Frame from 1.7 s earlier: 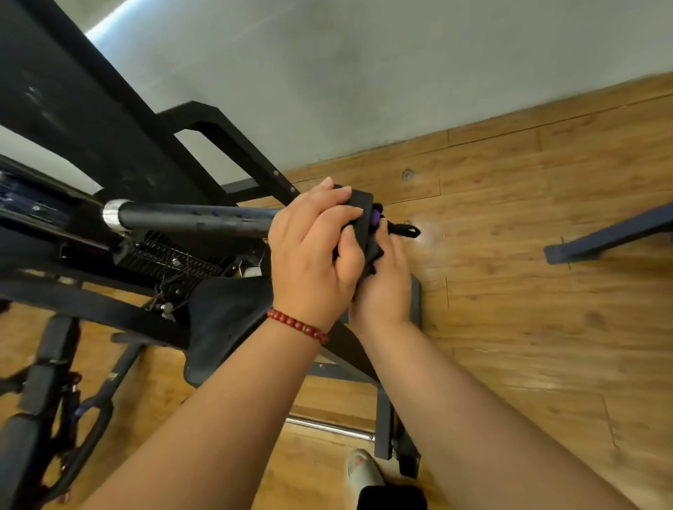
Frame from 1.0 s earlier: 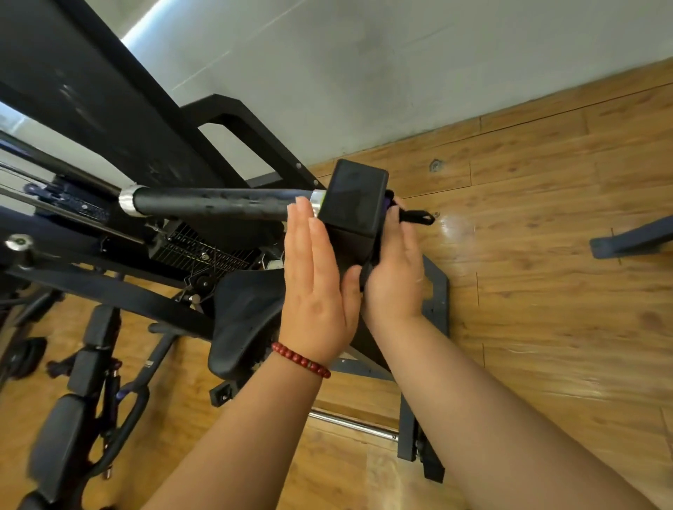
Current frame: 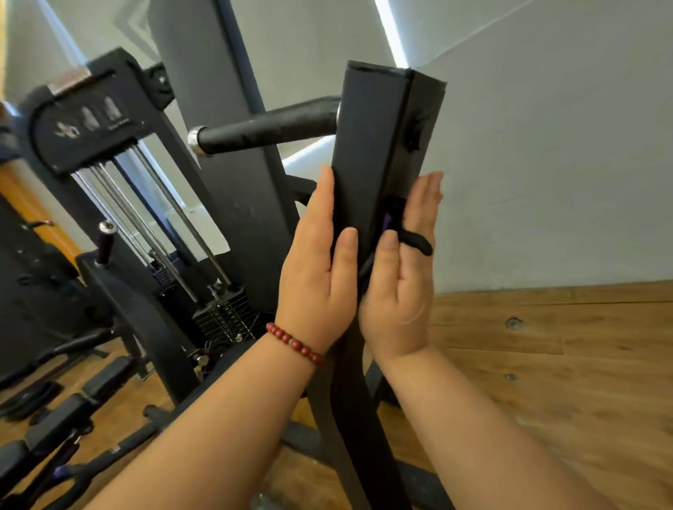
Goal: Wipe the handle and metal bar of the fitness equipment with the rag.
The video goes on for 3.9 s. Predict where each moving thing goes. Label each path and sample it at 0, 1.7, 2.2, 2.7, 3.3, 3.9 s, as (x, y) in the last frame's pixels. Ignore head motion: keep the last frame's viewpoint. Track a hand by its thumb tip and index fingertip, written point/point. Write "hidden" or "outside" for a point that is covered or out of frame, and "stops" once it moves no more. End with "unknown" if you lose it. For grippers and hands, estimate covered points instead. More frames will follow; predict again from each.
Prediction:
purple and gray rag: (389, 223) (367, 314) (367, 309) (366, 325) (355, 346) (361, 404)
left hand: (352, 225)/(320, 168) (332, 281)/(325, 239) (317, 341)/(309, 296) (322, 357)/(303, 311) (325, 400)/(297, 354) (333, 426)/(297, 377)
right hand: (392, 225)/(423, 183) (368, 317)/(391, 278) (365, 319)/(396, 280) (364, 333)/(387, 298) (350, 356)/(367, 318) (356, 404)/(363, 380)

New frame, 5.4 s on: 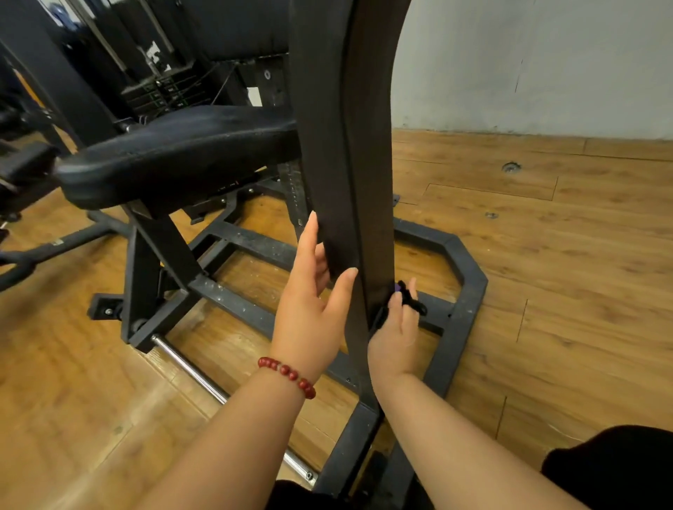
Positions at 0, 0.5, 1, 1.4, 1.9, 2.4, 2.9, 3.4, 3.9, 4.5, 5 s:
purple and gray rag: (393, 293) (392, 309) (395, 294) (382, 245) (374, 93) outside outside outside (290, 48) (335, 282) (389, 307)
left hand: (353, 273)/(313, 212) (362, 293)/(325, 234) (362, 292)/(324, 233) (347, 271)/(326, 222) (317, 140)/(286, 72) outside outside outside (281, 140)/(299, 112) (304, 282)/(329, 265) (313, 318)/(338, 302)
right hand: (392, 299)/(398, 282) (392, 310)/(400, 293) (395, 297)/(384, 293) (389, 249)/(401, 214) (384, 112)/(422, 5) outside outside outside (315, 17)/outside (352, 266)/(317, 244) (366, 310)/(381, 297)

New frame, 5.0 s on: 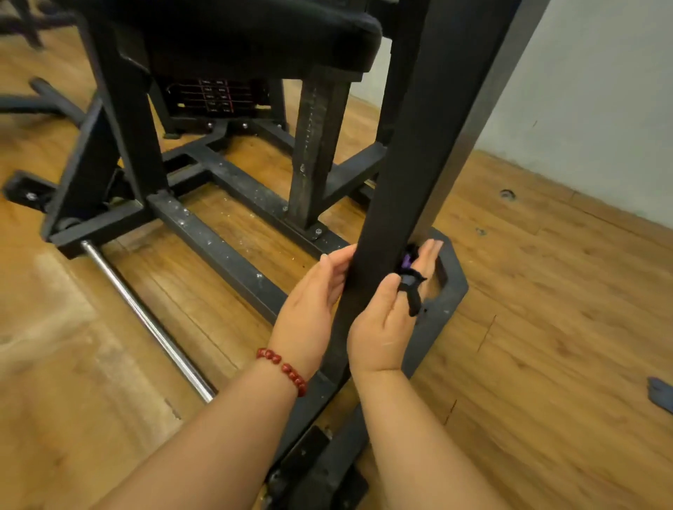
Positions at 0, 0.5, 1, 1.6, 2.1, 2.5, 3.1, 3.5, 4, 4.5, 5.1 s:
purple and gray rag: (408, 271) (391, 308) (372, 327) (345, 375) (289, 399) (293, 404) (272, 462) (255, 478) (256, 474) (264, 472) (288, 436)
left hand: (326, 255)/(360, 246) (331, 282)/(358, 267) (331, 291)/(358, 282) (319, 333)/(336, 306) (250, 421)/(263, 406) (248, 444)/(255, 420) (228, 441)/(238, 417) (225, 440)/(237, 418) (209, 427)/(221, 405) stops
right hand: (390, 263)/(393, 262) (399, 303)/(398, 294) (381, 324)/(399, 304) (343, 377)/(358, 351) (293, 412)/(285, 385) (300, 409)/(285, 375) (281, 453)/(242, 439) (264, 472)/(224, 457) (262, 463)/(223, 460) (277, 464)/(239, 462) (297, 430)/(258, 423)

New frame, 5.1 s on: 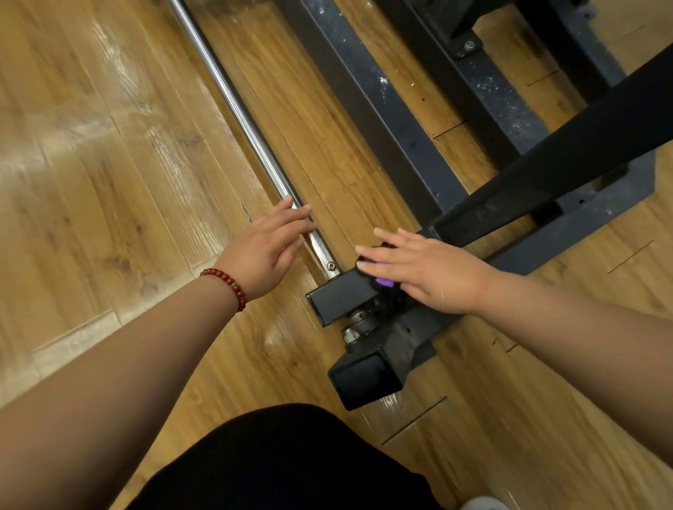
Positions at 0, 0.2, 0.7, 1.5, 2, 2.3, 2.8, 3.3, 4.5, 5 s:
purple and gray rag: (385, 282) (337, 297) (366, 264) (391, 244) (360, 250) (294, 231) (275, 202) (268, 189) (290, 216) (276, 195)
left hand: (301, 239)/(313, 224) (302, 241)/(314, 225) (315, 236)/(323, 209) (317, 232)/(330, 204) (312, 214)/(308, 211) (285, 184)/(293, 177) (274, 173)/(290, 157) (261, 168)/(280, 152) (259, 160)/(274, 145) (258, 160)/(273, 147)
right hand: (395, 280)/(355, 257) (345, 292)/(308, 267) (363, 268)/(357, 241) (397, 239)/(392, 208) (367, 247)/(364, 251) (295, 224)/(310, 187) (280, 211)/(297, 158) (278, 207)/(268, 148) (280, 195)/(280, 204) (265, 170)/(262, 178)

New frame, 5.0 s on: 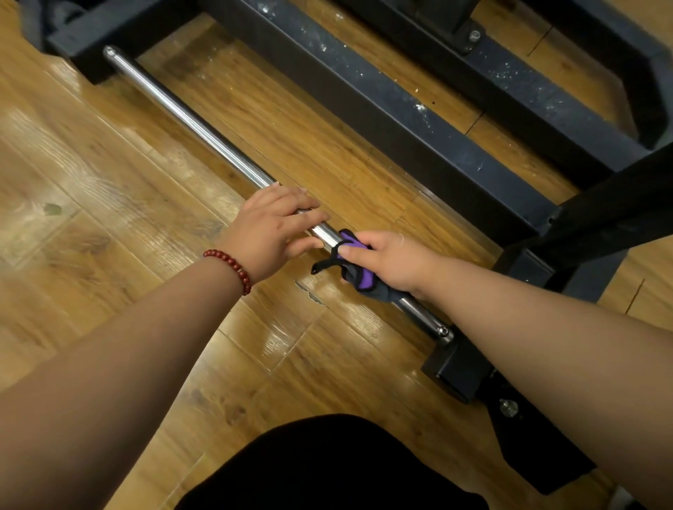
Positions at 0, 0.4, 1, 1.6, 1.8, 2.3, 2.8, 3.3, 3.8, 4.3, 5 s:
purple and gray rag: (360, 273) (345, 265) (341, 239) (337, 242) (301, 219) (314, 249) (344, 264) (331, 249) (322, 239) (302, 226) (295, 195)
left hand: (320, 239)/(323, 215) (310, 229)/(317, 199) (274, 206)/(287, 175) (272, 198)/(277, 189) (273, 200)/(278, 191) (277, 197)/(281, 188) (277, 199)/(282, 189) (271, 206)/(283, 184) (272, 202)/(284, 179) (277, 192)/(289, 169) (233, 170)/(253, 158)
right hand: (337, 250)/(335, 260) (336, 263)/(335, 217) (352, 277)/(322, 218) (341, 273)/(332, 210) (303, 237)/(301, 191) (326, 249)/(324, 217) (341, 238)/(327, 213) (312, 211)/(304, 233) (303, 212)/(298, 227) (287, 216)/(284, 183) (296, 237)/(269, 172)

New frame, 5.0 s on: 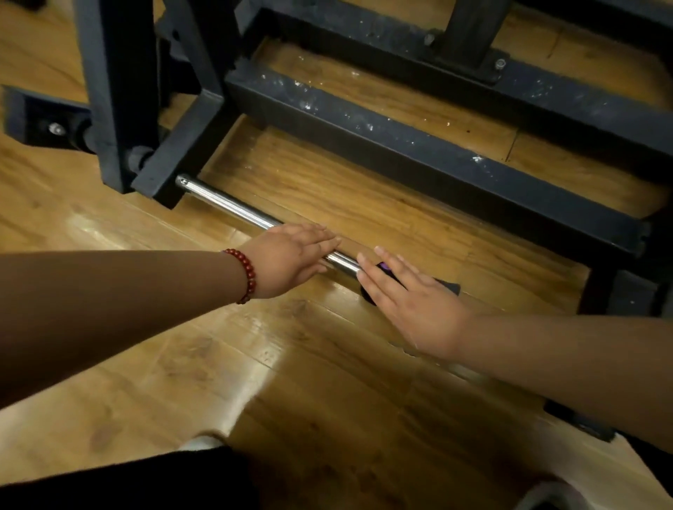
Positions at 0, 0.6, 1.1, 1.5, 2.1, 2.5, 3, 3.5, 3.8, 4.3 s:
purple and gray rag: (385, 276) (350, 265) (347, 266) (319, 259) (351, 278) (330, 268) (327, 266) (316, 244) (293, 239) (278, 232)
left hand: (323, 265)/(329, 242) (303, 246)/(309, 227) (297, 246)/(308, 227) (292, 245)/(299, 220) (289, 248)/(300, 224) (288, 248)/(300, 226) (287, 242)/(303, 210) (244, 235)/(255, 208) (241, 236)/(252, 208) (234, 237)/(239, 203)
right hand: (392, 310)/(360, 263) (332, 278)/(317, 238) (336, 278)/(318, 239) (321, 260)/(317, 218) (320, 248)/(330, 270) (301, 248)/(308, 260) (296, 251)/(306, 256) (311, 266)/(288, 220) (282, 252)/(259, 208) (271, 250)/(244, 208)

